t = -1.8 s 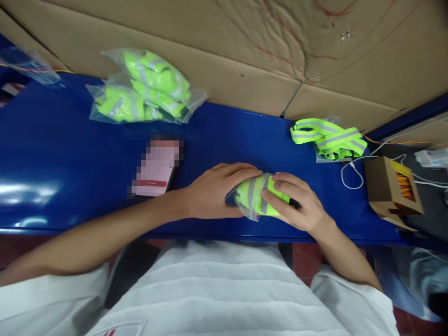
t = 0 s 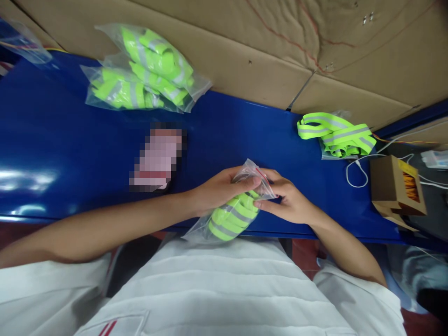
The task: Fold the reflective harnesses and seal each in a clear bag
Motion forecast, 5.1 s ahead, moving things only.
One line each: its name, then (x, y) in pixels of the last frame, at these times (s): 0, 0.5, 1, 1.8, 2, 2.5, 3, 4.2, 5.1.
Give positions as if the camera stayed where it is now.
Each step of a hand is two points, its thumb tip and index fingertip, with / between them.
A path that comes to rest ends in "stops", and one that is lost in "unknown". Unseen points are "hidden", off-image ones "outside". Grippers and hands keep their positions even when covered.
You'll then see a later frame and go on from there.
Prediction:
folded neon reflective harness: (235, 213) (242, 202) (248, 196) (244, 197) (244, 197) (245, 202) (245, 205) (247, 210) (242, 213)
clear zip bag: (233, 206) (240, 193) (245, 190) (243, 191) (244, 190) (244, 195) (244, 197) (245, 202) (238, 206)
left hand: (267, 179)/(266, 180) (252, 167)/(268, 157) (253, 159)/(249, 160) (248, 149)/(244, 160) (249, 148)/(244, 160) (257, 166)/(249, 166) (257, 168)/(248, 168) (255, 164)/(248, 165) (256, 171)/(251, 173)
right hand: (254, 206)/(249, 199) (271, 188)/(277, 158) (280, 168)/(274, 165) (279, 173)/(279, 173) (280, 170)/(284, 173) (275, 174)/(279, 177) (278, 177)/(278, 175) (271, 186)/(269, 180) (266, 188)/(263, 183)

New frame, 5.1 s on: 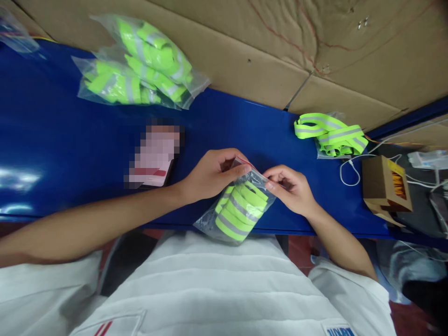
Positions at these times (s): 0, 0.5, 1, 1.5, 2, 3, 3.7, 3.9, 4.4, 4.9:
folded neon reflective harness: (241, 210) (239, 212) (237, 214) (237, 216) (237, 216) (247, 207) (257, 176) (260, 179) (264, 164) (14, 109)
clear zip bag: (237, 203) (234, 206) (233, 207) (233, 210) (233, 211) (244, 203) (257, 163) (259, 170) (275, 154) outside
left hand: (255, 169)/(250, 171) (256, 173)/(251, 175) (257, 180)/(252, 181) (255, 182)/(256, 182) (254, 181)/(255, 185) (251, 165)/(260, 171) (230, 121)/(250, 128) (231, 120)/(253, 133) (248, 172)/(249, 153) (4, 133)/outside
right hand: (265, 185)/(262, 181) (262, 186)/(260, 181) (259, 187)/(258, 183) (260, 187)/(263, 190) (256, 188)/(257, 190) (268, 171)/(267, 172) (270, 202)/(256, 171) (266, 193)/(257, 168) (261, 185)/(261, 165) (255, 168)/(257, 145)

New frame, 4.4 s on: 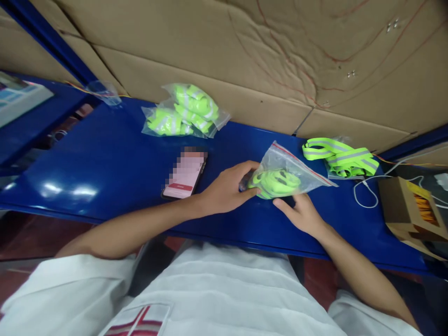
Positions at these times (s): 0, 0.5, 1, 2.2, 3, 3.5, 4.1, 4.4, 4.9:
folded neon reflective harness: (274, 183) (99, 142) (106, 125) (23, 126) stops
clear zip bag: (283, 175) (110, 139) (115, 130) (93, 139) stops
neon reflective harness in a clear bag: (197, 102) (197, 102) (198, 103) (245, 165) (240, 157) (233, 187) (247, 186) (222, 140) (248, 132)
left hand: (261, 190)/(262, 174) (101, 159)/(86, 140) (143, 147)/(145, 141) (242, 130)/(245, 127) (239, 136)/(239, 138) (231, 225)/(252, 203) (239, 209)/(240, 207) (218, 93)/(217, 102) (220, 95)/(236, 91)
right hand: (273, 202)/(272, 184) (267, 187)/(268, 167) (222, 112)/(222, 117) (252, 131)/(259, 142) (253, 110)/(256, 112) (251, 103)/(252, 103) (251, 109)/(242, 101) (269, 88)/(256, 95) (248, 76)/(248, 95)

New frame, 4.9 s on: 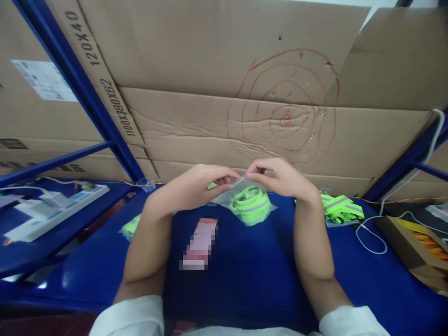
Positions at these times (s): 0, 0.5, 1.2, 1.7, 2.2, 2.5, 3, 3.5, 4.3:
neon reflective harness in a clear bag: (250, 203) (245, 213) (238, 201) (240, 192) (244, 187) (242, 192) (243, 195) (242, 197) (242, 199)
left hand: (233, 186)/(240, 181) (239, 191)/(240, 197) (241, 180)/(241, 183) (242, 183)/(240, 181) (238, 187)/(237, 186) (245, 184)/(236, 191) (244, 187)/(243, 189) (243, 187)/(243, 190) (243, 188)/(240, 192)
right hand: (246, 177)/(247, 182) (255, 193)/(252, 196) (245, 178)/(246, 173) (240, 177)/(246, 184) (249, 166)/(252, 170) (248, 180)/(247, 186) (248, 182)/(246, 187) (248, 183)/(246, 188) (244, 194)/(249, 190)

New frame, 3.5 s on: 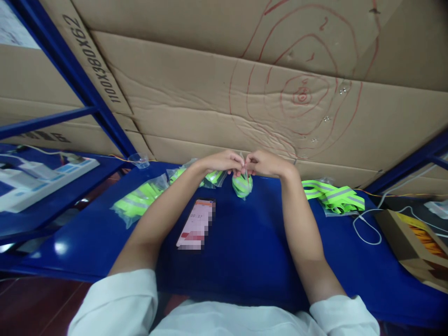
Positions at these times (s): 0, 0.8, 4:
neon reflective harness in a clear bag: (242, 181) (242, 183) (222, 166)
neon reflective harness with black buckle: (335, 197) (335, 197) (323, 193)
left hand: (244, 171)/(243, 174) (243, 172)/(240, 176) (218, 156)/(210, 153)
right hand: (249, 167)/(246, 172) (244, 178)/(249, 175) (317, 183)/(321, 181)

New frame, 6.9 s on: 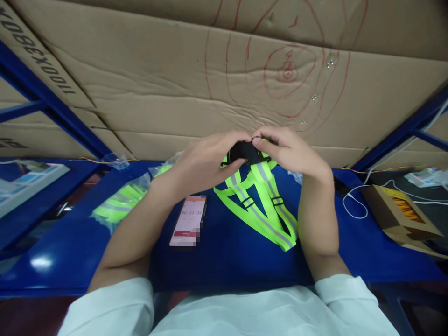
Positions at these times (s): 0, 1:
neon reflective harness with black buckle: (256, 193) (246, 192)
left hand: (242, 163)/(251, 142) (225, 162)/(227, 148)
right hand: (252, 141)/(252, 149) (239, 148)/(250, 158)

